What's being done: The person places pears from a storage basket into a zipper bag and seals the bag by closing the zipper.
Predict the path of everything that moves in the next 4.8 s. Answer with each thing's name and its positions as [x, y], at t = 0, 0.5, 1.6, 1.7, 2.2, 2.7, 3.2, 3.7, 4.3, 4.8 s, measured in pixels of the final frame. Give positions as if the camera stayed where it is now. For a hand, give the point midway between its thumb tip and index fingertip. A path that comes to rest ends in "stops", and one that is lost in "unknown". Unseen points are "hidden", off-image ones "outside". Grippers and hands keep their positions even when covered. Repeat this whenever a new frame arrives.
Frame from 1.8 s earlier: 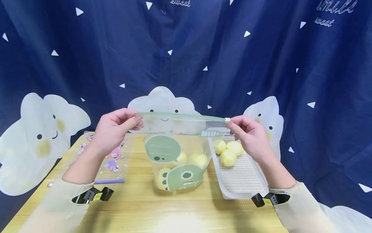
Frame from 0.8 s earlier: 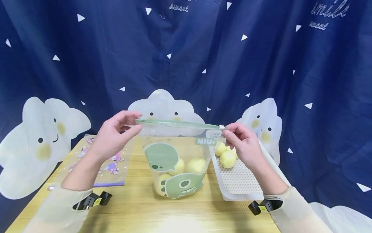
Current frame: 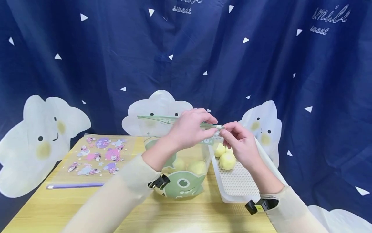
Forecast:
green dinosaur zipper bag with pears: [181, 161] [181, 161] [181, 160] [180, 160] [183, 158] [181, 157] [180, 133] [180, 130] [180, 126] [180, 126]
left hand: [215, 127] [207, 126] [147, 120] [146, 120] [147, 134] [150, 133] [148, 109] [151, 112] [152, 109] [147, 115]
right hand: [220, 132] [222, 132] [227, 131] [227, 130] [225, 130] [215, 139] [211, 116] [206, 116] [206, 117] [203, 122]

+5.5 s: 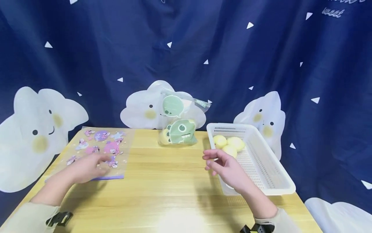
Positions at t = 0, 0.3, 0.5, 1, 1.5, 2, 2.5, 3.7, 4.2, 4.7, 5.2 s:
purple cartoon zipper bag: [96, 149] [96, 151] [95, 153] [96, 157] [133, 185] [169, 172] [174, 168] [179, 165] [177, 165] [175, 165] [173, 160]
right hand: [205, 158] [204, 162] [204, 162] [205, 163] [197, 158] [181, 154] [210, 149] [209, 144] [207, 141] [224, 130] [227, 147]

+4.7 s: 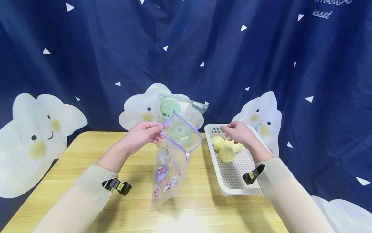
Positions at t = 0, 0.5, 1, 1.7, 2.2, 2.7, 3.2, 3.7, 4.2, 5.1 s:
purple cartoon zipper bag: [171, 163] [171, 159] [170, 158] [169, 159] [169, 159] [169, 159] [167, 159] [173, 154] [169, 151] [167, 151]
yellow pear: [227, 155] [227, 155] [225, 154] [227, 146] [223, 122] [204, 109] [184, 120] [166, 165] [162, 162] [158, 163]
left hand: [165, 128] [165, 125] [163, 123] [163, 123] [164, 123] [165, 122] [167, 121] [168, 115] [161, 115] [159, 116]
right hand: [222, 130] [225, 147] [224, 154] [227, 145] [228, 119] [209, 109] [184, 121] [196, 108] [222, 115] [228, 142]

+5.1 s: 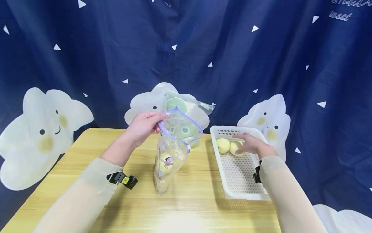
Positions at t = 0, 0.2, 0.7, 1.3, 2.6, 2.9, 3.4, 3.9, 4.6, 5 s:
yellow pear: [237, 148] [237, 148] [237, 146] [240, 122] [202, 124] [195, 129] [178, 170] [172, 173] [170, 170] [169, 169]
right hand: [234, 145] [235, 148] [236, 146] [240, 124] [195, 126] [189, 130] [191, 126] [216, 120] [223, 139] [221, 145]

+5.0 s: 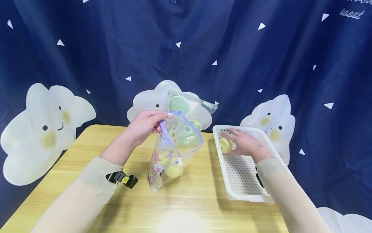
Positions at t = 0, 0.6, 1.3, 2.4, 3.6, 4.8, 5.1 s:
purple cartoon zipper bag: [171, 152] [171, 152] [172, 153] [171, 154] [166, 155] [180, 164] [180, 164]
yellow pear: [226, 145] [226, 142] [235, 126] [197, 124] [169, 151] hidden hidden
left hand: [168, 117] [168, 117] [169, 118] [169, 118] [164, 118] [152, 133] [158, 132]
right hand: [224, 144] [226, 143] [236, 129] [198, 128] [170, 171] [207, 142] [205, 146]

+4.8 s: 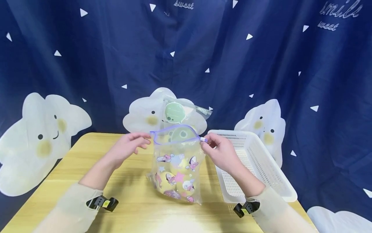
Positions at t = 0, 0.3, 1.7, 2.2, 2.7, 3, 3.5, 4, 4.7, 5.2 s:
left hand: [148, 138] [154, 137] [140, 132] [198, 134] [211, 141] [209, 142] [191, 143] [161, 143] [138, 144] [136, 145]
right hand: [202, 145] [200, 149] [212, 144] [211, 145] [211, 144] [211, 145] [212, 147] [212, 145] [213, 146] [212, 141]

